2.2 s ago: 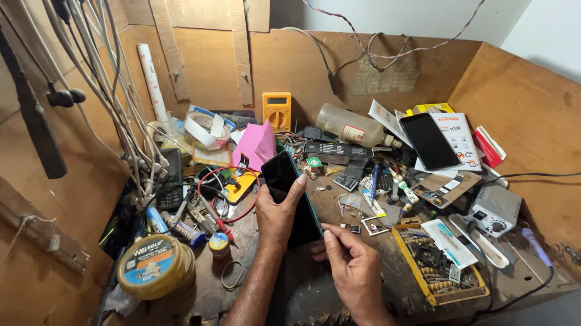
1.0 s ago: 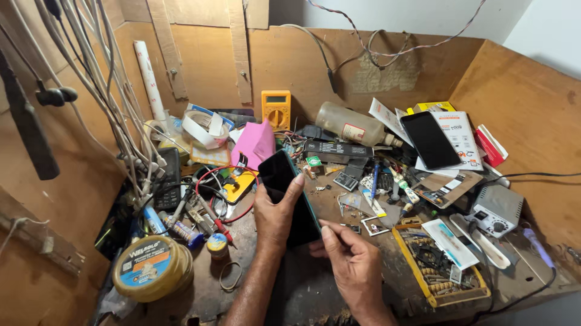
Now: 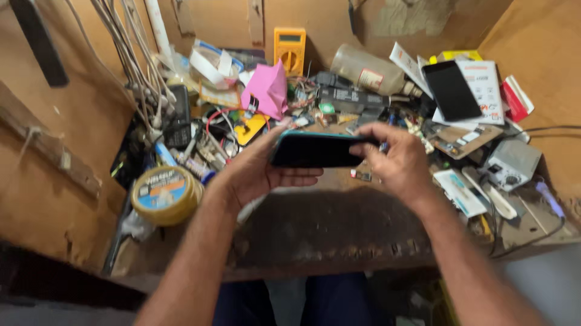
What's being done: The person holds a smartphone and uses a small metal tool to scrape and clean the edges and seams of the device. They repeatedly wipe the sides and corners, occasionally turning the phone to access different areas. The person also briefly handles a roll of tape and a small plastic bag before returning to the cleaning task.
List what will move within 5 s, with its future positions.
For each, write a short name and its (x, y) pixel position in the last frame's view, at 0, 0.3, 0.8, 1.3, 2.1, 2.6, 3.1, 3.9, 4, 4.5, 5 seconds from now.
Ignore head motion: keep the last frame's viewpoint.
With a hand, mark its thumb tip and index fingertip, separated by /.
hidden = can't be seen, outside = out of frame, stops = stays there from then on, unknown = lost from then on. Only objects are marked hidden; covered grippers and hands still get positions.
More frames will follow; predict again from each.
teal smartphone: (322, 150) (321, 163) (303, 136) (287, 132) (288, 135) (294, 133) (293, 125) (283, 118) stops
flat metal pry tool with blue end: (386, 153) (386, 153) (386, 153) (386, 153) (379, 150) (403, 157) (414, 167) (343, 176) (349, 178) (322, 159) (309, 145)
left hand: (282, 117)/(313, 141) (319, 153)/(326, 176) (311, 132)/(316, 145) (282, 120)/(302, 137) (285, 125)/(302, 138) (295, 126)/(306, 135) (299, 120)/(306, 128) (281, 108)/(292, 120) (282, 108)/(292, 120) (281, 110)/(291, 120) (285, 111)/(294, 118)
right hand: (362, 147)/(356, 135) (358, 140)/(349, 123) (411, 134)/(410, 127) (407, 153)/(409, 148) (382, 167)/(397, 165) (419, 153)/(422, 149) (426, 167)/(412, 159) (352, 148)/(342, 153) (347, 147)/(335, 149) (316, 148)/(310, 144) (306, 141)/(302, 139)

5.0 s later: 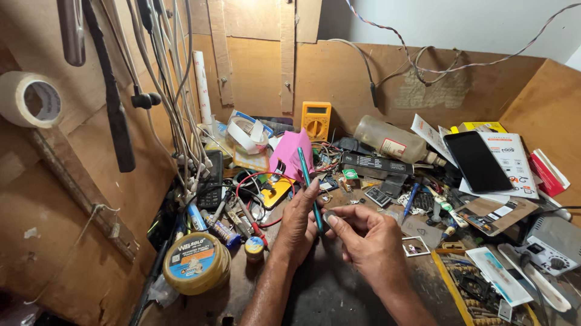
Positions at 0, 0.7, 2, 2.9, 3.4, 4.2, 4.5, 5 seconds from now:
teal smartphone: (310, 190) (312, 190) (302, 196) (296, 191) (299, 188) (306, 193) (307, 192) (314, 190)
flat metal pry tool with blue end: (334, 221) (332, 221) (328, 236) hidden hidden (323, 227) (333, 225) (347, 220)
left hand: (310, 186)/(318, 191) (308, 184)/(320, 191) (303, 187)/(312, 192) (297, 181)/(305, 195) (306, 187)/(312, 188) (309, 188)/(318, 189) (313, 190)/(317, 184) (316, 176)/(324, 184)
right hand: (331, 219)/(327, 216) (327, 219)/(326, 218) (328, 233)/(325, 224) (313, 231)/(311, 222) (313, 229)/(314, 233) (321, 225)/(320, 225) (321, 223)/(321, 225) (345, 213)/(345, 212)

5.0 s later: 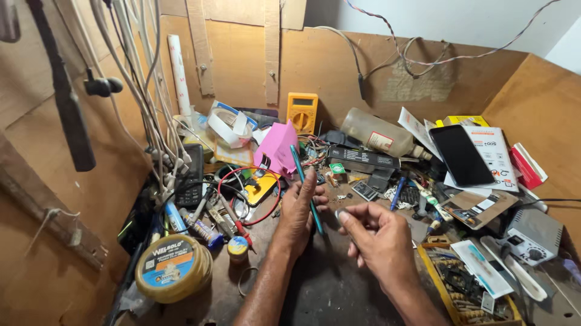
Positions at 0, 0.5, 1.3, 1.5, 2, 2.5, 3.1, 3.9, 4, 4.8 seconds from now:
teal smartphone: (307, 189) (312, 192) (316, 192) (317, 193) (302, 196) (299, 205) (305, 230) (312, 229) stops
flat metal pry tool with blue end: (345, 224) (347, 228) (340, 218) hidden hidden hidden (333, 281) (343, 289) (344, 288) (338, 271)
left hand: (310, 175)/(317, 183) (299, 177)/(317, 178) (314, 177)/(318, 175) (313, 179)/(322, 177) (293, 175)/(312, 179) (284, 186)/(306, 189) (298, 211)/(313, 211) (313, 220)/(322, 212) (317, 224)/(326, 217) (311, 217)/(324, 217)
right hand: (342, 215)/(341, 214) (342, 223)/(339, 221) (337, 214)/(337, 213) (336, 214)/(335, 211) (319, 223)/(321, 223) (313, 234)/(312, 235) (327, 272)/(322, 264) (326, 266)/(326, 261) (328, 264)/(329, 262) (328, 256)/(327, 257)

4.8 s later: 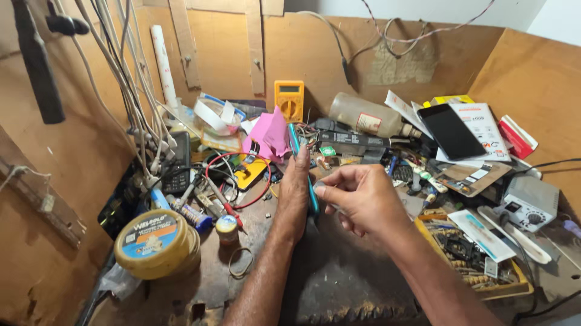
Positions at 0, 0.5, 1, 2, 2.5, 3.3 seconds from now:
teal smartphone: (304, 169) (295, 172) (298, 169) (298, 169) (299, 170) (293, 174)
flat metal pry tool with blue end: (334, 206) (329, 208) (326, 212) (317, 212) (318, 212) hidden
left hand: (300, 151)/(315, 159) (288, 153)/(302, 167) (293, 151)/(305, 170) (290, 153)/(309, 171) (291, 152)/(309, 171) (287, 157)/(305, 165)
right hand: (321, 191)/(320, 194) (324, 202)/(321, 198) (321, 207)/(319, 206) (316, 207)/(317, 210) (309, 204)/(311, 208) (310, 212)/(316, 213)

